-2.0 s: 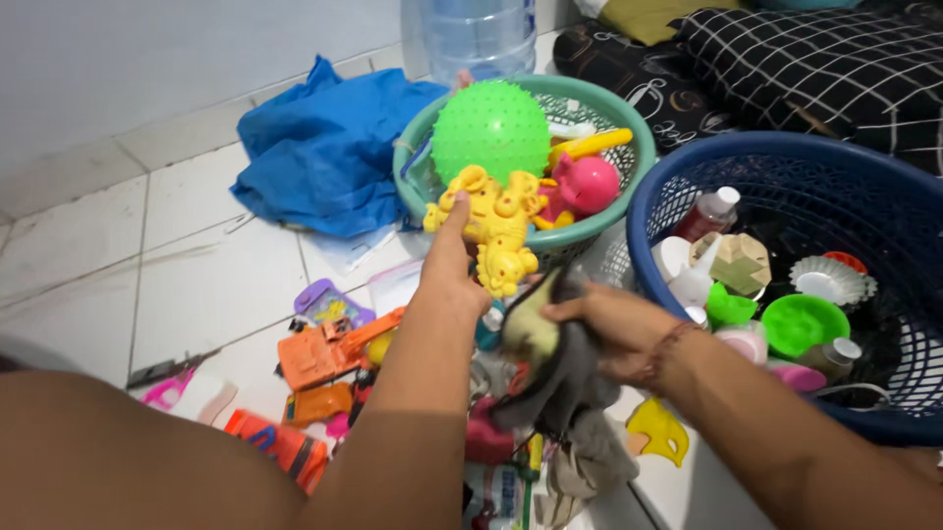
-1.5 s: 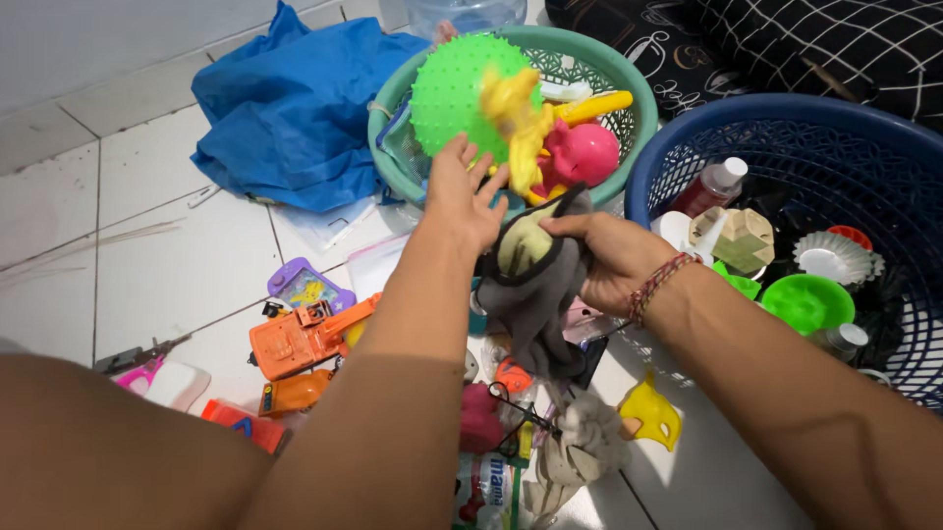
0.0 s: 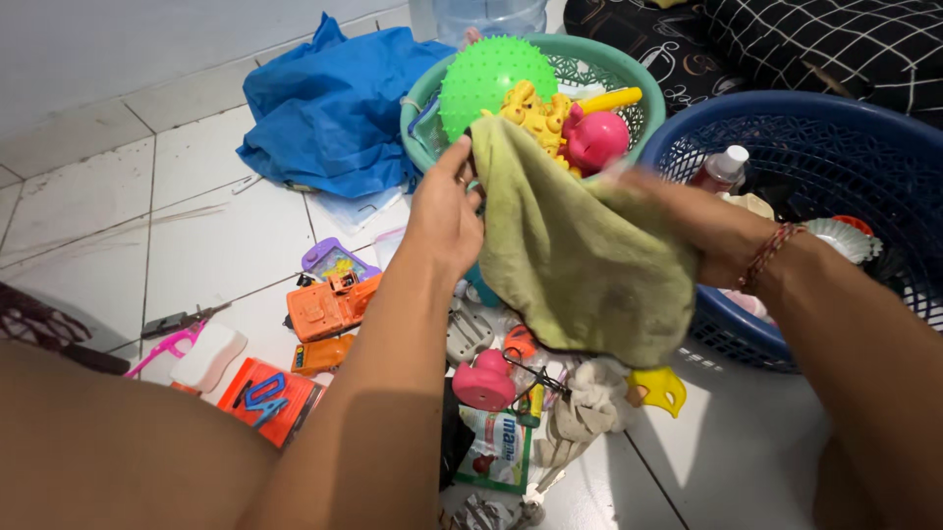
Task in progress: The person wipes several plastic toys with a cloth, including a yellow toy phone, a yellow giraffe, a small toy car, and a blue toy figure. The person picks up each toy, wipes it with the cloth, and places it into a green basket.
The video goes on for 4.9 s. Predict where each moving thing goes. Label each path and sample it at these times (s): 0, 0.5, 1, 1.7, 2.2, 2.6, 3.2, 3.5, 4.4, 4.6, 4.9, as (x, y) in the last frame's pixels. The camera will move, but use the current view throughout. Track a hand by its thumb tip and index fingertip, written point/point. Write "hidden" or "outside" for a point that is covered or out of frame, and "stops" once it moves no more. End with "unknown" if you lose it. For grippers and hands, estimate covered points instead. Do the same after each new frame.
green and gray cloth: (582, 250) (629, 248) (605, 281) (565, 243) (564, 222) (578, 244) (573, 242) (561, 265) (581, 231) (568, 241) (616, 199)
yellow, green and gray toy phone: (467, 334) (467, 334) (466, 316) (509, 216) (510, 175) (530, 198) (523, 207) (523, 201) (545, 176) (545, 175) (553, 211)
left hand: (468, 139)/(494, 137) (457, 301)/(444, 315) (470, 334)/(449, 337) (525, 235)/(505, 218) (538, 212)/(501, 180) (550, 218)/(521, 195) (543, 225)/(520, 199) (539, 225)/(506, 198) (525, 141)/(561, 138) (532, 149)/(523, 154) (545, 165)/(541, 213)
right hand: (620, 169)/(589, 208) (645, 169)/(625, 182) (604, 216)/(589, 232) (562, 249)/(565, 190) (557, 237)/(579, 188) (572, 230)/(581, 174) (561, 242)/(544, 196) (566, 242)/(540, 221) (579, 173)/(600, 150) (564, 200)/(557, 191) (628, 123)/(605, 125)

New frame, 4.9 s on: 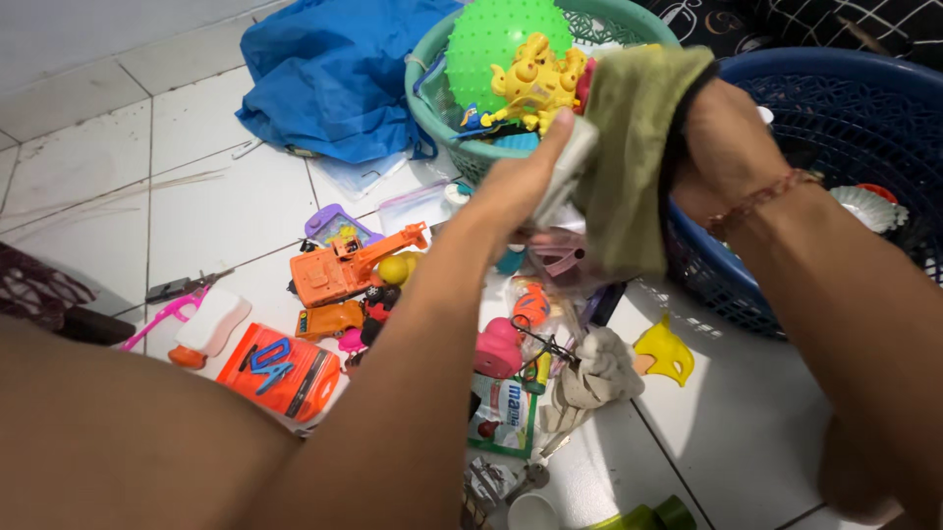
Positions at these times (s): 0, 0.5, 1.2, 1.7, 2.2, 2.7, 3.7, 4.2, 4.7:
green and gray cloth: (634, 155) (566, 168) (598, 170) (674, 132) (675, 158) (605, 175) (627, 150) (612, 174) (656, 185)
yellow, green and gray toy phone: (566, 169) (529, 163) (572, 157) (604, 152) (584, 140) (564, 128) hidden hidden (595, 221)
left hand: (559, 119)/(552, 175) (501, 118)/(493, 165) (546, 141)/(579, 184) (580, 93)/(636, 126) (654, 117)/(707, 138) (557, 118)/(611, 139) (581, 116)/(585, 176) (553, 106)/(579, 152) (642, 127)/(623, 173)
right hand: (652, 69)/(626, 72) (592, 167)/(591, 96) (587, 155)/(606, 123) (707, 84)/(675, 72) (683, 120)/(684, 80) (616, 179)/(625, 148) (636, 141)/(632, 103) (619, 165)/(606, 107) (665, 126)/(638, 125)

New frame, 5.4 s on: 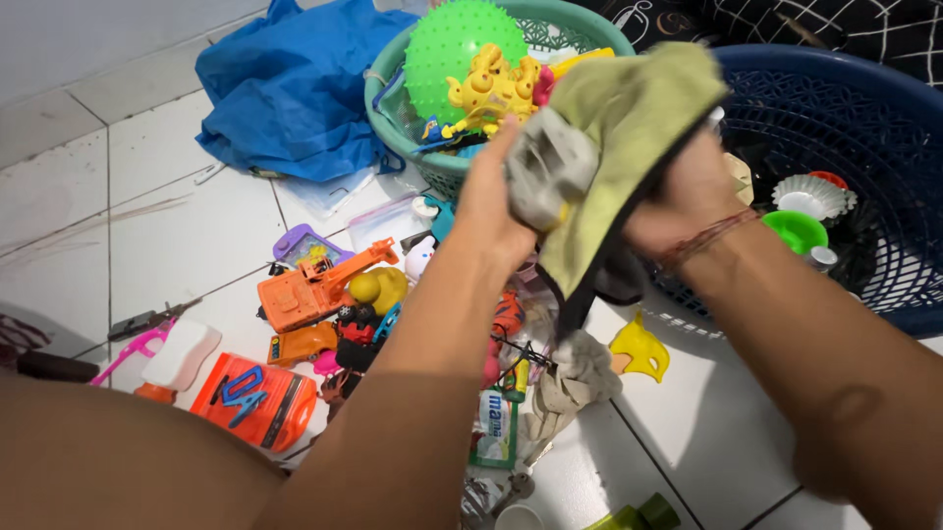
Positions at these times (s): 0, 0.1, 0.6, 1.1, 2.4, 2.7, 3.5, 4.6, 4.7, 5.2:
green and gray cloth: (622, 162) (605, 163) (615, 200) (542, 191) (554, 241) (601, 184) (603, 220) (556, 140) (551, 144) (597, 224)
yellow, green and gray toy phone: (548, 169) (551, 175) (533, 163) (515, 152) (491, 130) (541, 158) (559, 210) (531, 38) (548, 36) (588, 51)
left hand: (512, 118)/(549, 123) (525, 133)/(540, 147) (590, 139)/(626, 151) (497, 135)/(528, 140) (462, 112)/(486, 110) (522, 124)/(529, 133) (537, 156)/(552, 167) (504, 37)/(512, 43) (505, 26)/(514, 40) (454, 214)/(462, 213)
right hand: (663, 74)/(613, 81) (617, 90)/(590, 113) (607, 128)/(588, 143) (544, 190)/(531, 174) (547, 190)/(541, 137) (603, 141)/(612, 101) (572, 165)/(576, 140) (559, 61)/(538, 73) (560, 55)/(537, 68) (608, 152)/(588, 161)

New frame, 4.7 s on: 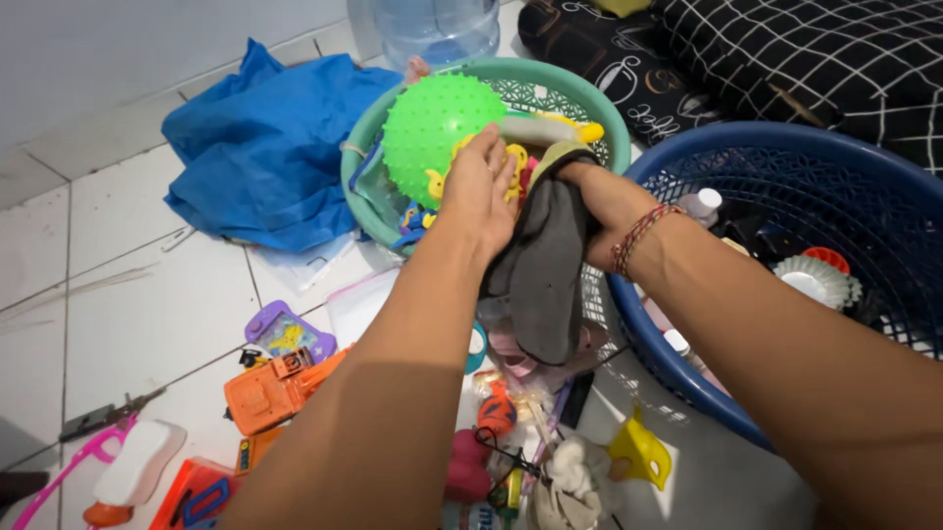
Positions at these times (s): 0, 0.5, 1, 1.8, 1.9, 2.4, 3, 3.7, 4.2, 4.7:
green and gray cloth: (542, 258) (595, 354) (602, 434) (598, 429) (592, 425) (537, 415) (555, 420) (550, 417) (604, 376) (600, 355)
yellow, green and gray toy phone: (536, 131) (579, 155) stops
teal toy scooter with white wheels: (474, 346) (474, 346) (474, 346) (445, 341) (447, 350) (477, 374) (453, 398) (463, 481) (503, 468) (527, 478)
left hand: (490, 131)/(500, 134) (439, 317)/(448, 309) (480, 375)/(458, 365) (466, 337)/(438, 347) (458, 335)/(457, 359) (520, 376)/(494, 322) (478, 306)/(466, 293) (520, 405)/(500, 344) (539, 399)/(527, 332) (548, 359)/(534, 360)
right hand: (550, 168)/(526, 177) (604, 279)/(583, 285) (584, 370)/(580, 358) (581, 368)/(566, 355) (583, 358)/(568, 348) (536, 373)/(515, 321) (553, 373)/(556, 322) (532, 373)/(516, 339) (617, 296)/(588, 287) (584, 312)/(563, 308)

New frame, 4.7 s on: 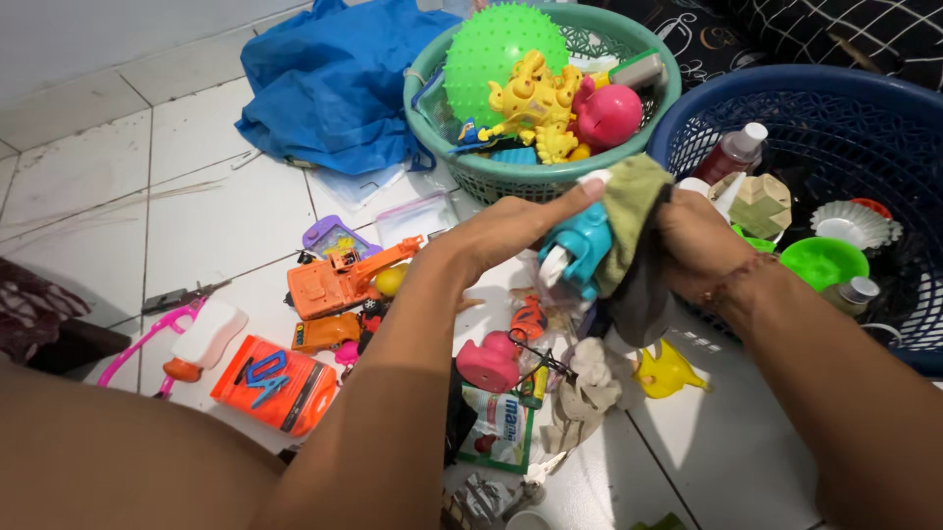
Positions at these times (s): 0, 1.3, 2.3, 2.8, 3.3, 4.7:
green and gray cloth: (637, 236) (624, 282) (610, 249) (609, 217) (536, 247) (597, 214)
teal toy scooter with white wheels: (578, 247) (578, 260) (557, 243) (535, 224) (493, 187) (540, 213)
left hand: (594, 205)/(574, 238) (586, 291)/(570, 253) (575, 218)/(541, 234) (521, 178)/(523, 203) (471, 171)/(495, 194) (531, 182)/(528, 200)
right hand: (626, 193)/(606, 194) (645, 209)/(641, 215) (598, 214)/(593, 190) (603, 181)/(582, 189) (534, 249)/(510, 185) (598, 189)/(599, 142)

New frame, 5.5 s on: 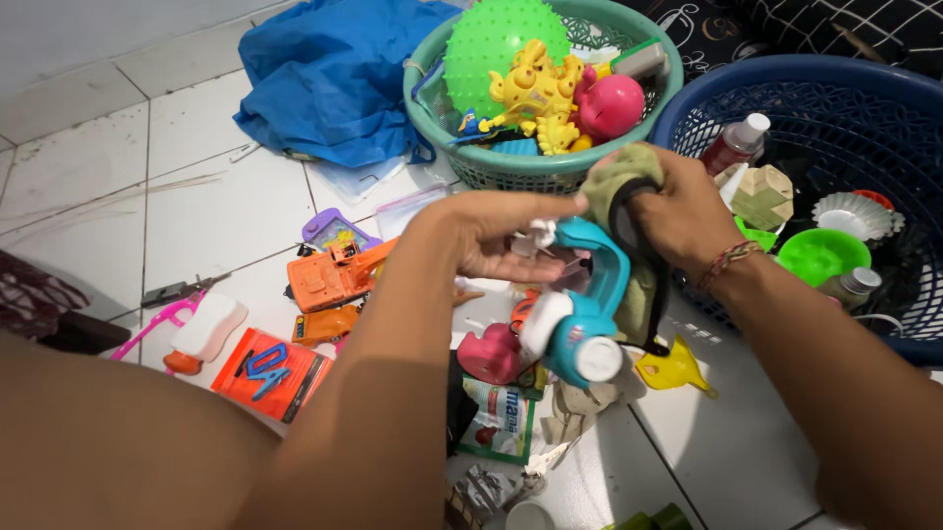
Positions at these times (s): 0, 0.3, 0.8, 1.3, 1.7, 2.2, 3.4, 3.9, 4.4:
green and gray cloth: (634, 228) (643, 229) (608, 234) (586, 236) (602, 283) (609, 267) (598, 230) (681, 149) (627, 165)
teal toy scooter with white wheels: (581, 302) (547, 209) (572, 186) (534, 241) (593, 228) (581, 217) (555, 272) (609, 189) (590, 184)
left hand: (570, 202)/(555, 242) (543, 203)/(544, 209) (546, 180)/(559, 190) (539, 178)/(560, 210) (586, 200)/(585, 224) (577, 204)/(581, 227) (554, 178)/(557, 222) (594, 202)/(588, 154) (595, 164)/(544, 142)
right hand: (627, 193)/(601, 176) (665, 146)/(639, 152) (608, 191)/(602, 183) (586, 230)/(589, 192) (619, 213)/(601, 212) (626, 204)/(621, 198) (595, 221)/(583, 181) (709, 101)/(657, 110) (615, 188)/(599, 138)

